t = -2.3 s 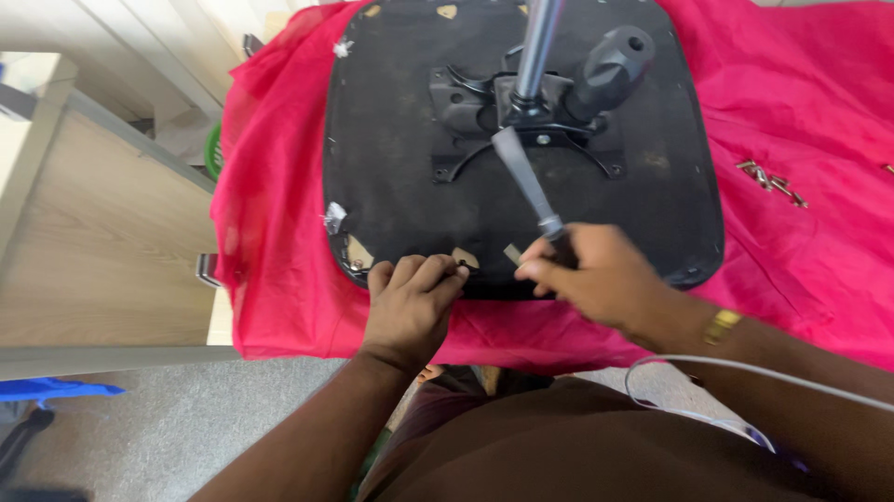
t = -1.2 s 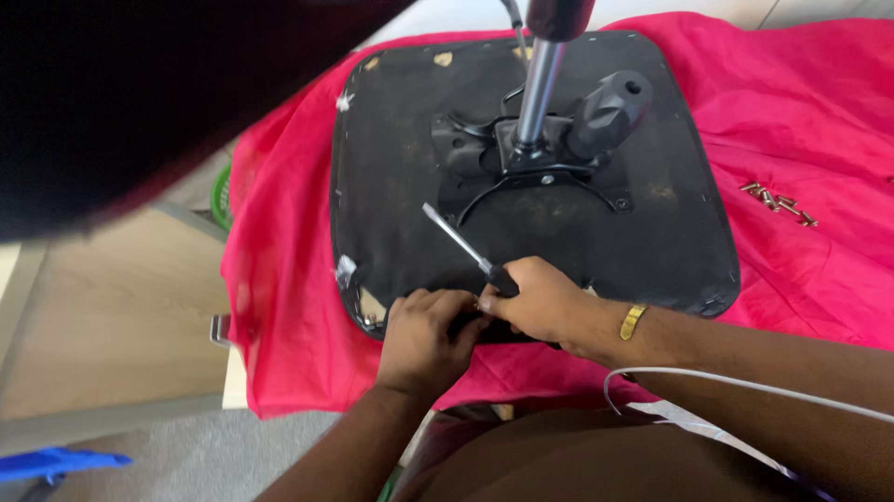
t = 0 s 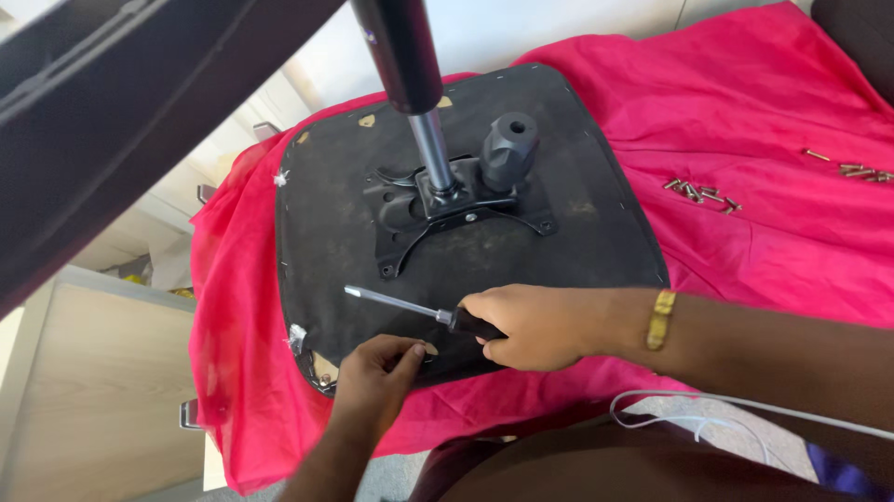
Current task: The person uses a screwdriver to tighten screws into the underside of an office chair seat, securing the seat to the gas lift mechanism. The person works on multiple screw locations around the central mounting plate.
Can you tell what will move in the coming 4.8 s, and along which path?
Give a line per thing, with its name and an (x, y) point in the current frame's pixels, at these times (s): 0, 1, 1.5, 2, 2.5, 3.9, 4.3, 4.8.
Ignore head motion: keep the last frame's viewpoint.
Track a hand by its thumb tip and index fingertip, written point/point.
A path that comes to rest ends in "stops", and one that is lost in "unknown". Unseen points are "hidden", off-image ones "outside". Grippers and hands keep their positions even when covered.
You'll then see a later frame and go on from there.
black-handled screwdriver: (444, 317) (501, 327) (498, 327) (496, 330) (471, 331) (457, 311) (450, 311) (450, 309)
left hand: (420, 348)/(424, 346) (437, 347)/(434, 346) (436, 345)/(437, 349) (437, 345)/(438, 349) (437, 344)/(437, 345) (444, 350)/(436, 348) stops
right hand: (489, 353)/(479, 338) (547, 341)/(519, 326) (540, 335)/(515, 330) (541, 331)/(509, 327) (521, 315)/(505, 324) (483, 318)/(457, 311) (469, 320)/(451, 308) (467, 328)/(436, 292)

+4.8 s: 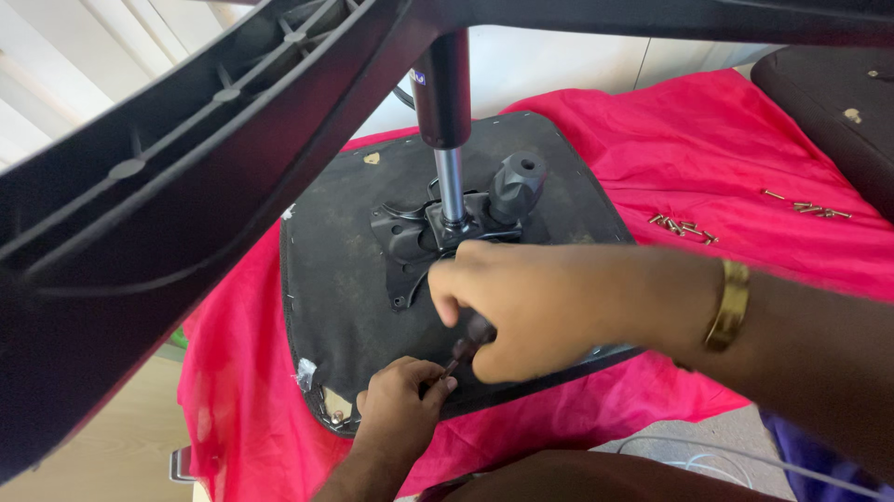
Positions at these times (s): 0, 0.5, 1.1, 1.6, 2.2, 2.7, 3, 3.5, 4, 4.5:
black-handled screwdriver: (472, 337) (471, 305) (445, 309) (444, 313) (468, 329) (459, 318) (462, 320) (478, 318) (479, 321) (478, 328)
right hand: (490, 356)/(456, 320) (468, 326)/(468, 283) (426, 304)/(396, 286) (436, 319)/(424, 307) (483, 326)/(429, 317) (450, 352)/(448, 319) (453, 355)/(453, 323) (543, 327)/(475, 309) (539, 316)/(482, 316) (528, 318)/(476, 319)

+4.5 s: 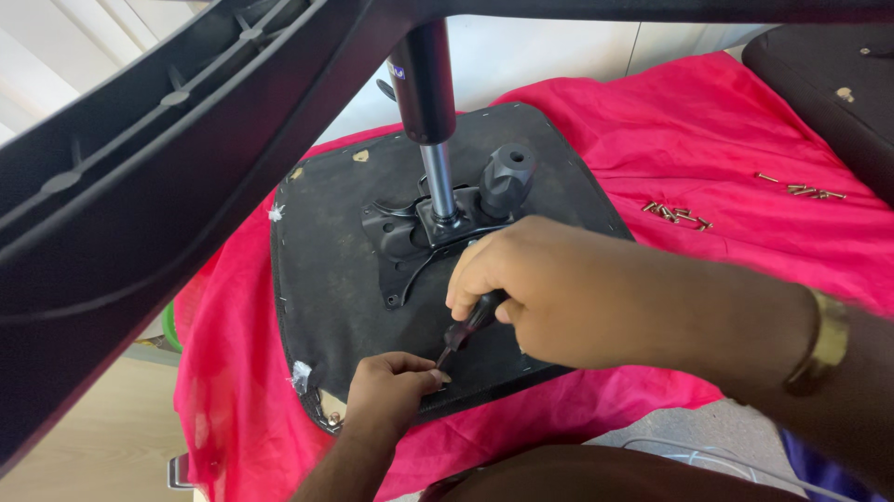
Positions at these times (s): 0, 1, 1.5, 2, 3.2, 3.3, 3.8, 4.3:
black-handled screwdriver: (465, 328) (471, 316) (471, 319) (470, 319) (461, 331) (460, 329) (462, 355) (467, 341)
right hand: (515, 316)/(462, 319) (468, 346)/(460, 325) (474, 351)/(463, 330) (463, 347)/(463, 324) (458, 354)/(455, 334) (456, 354)/(459, 331) (444, 379)/(460, 349) (461, 362)/(468, 338)

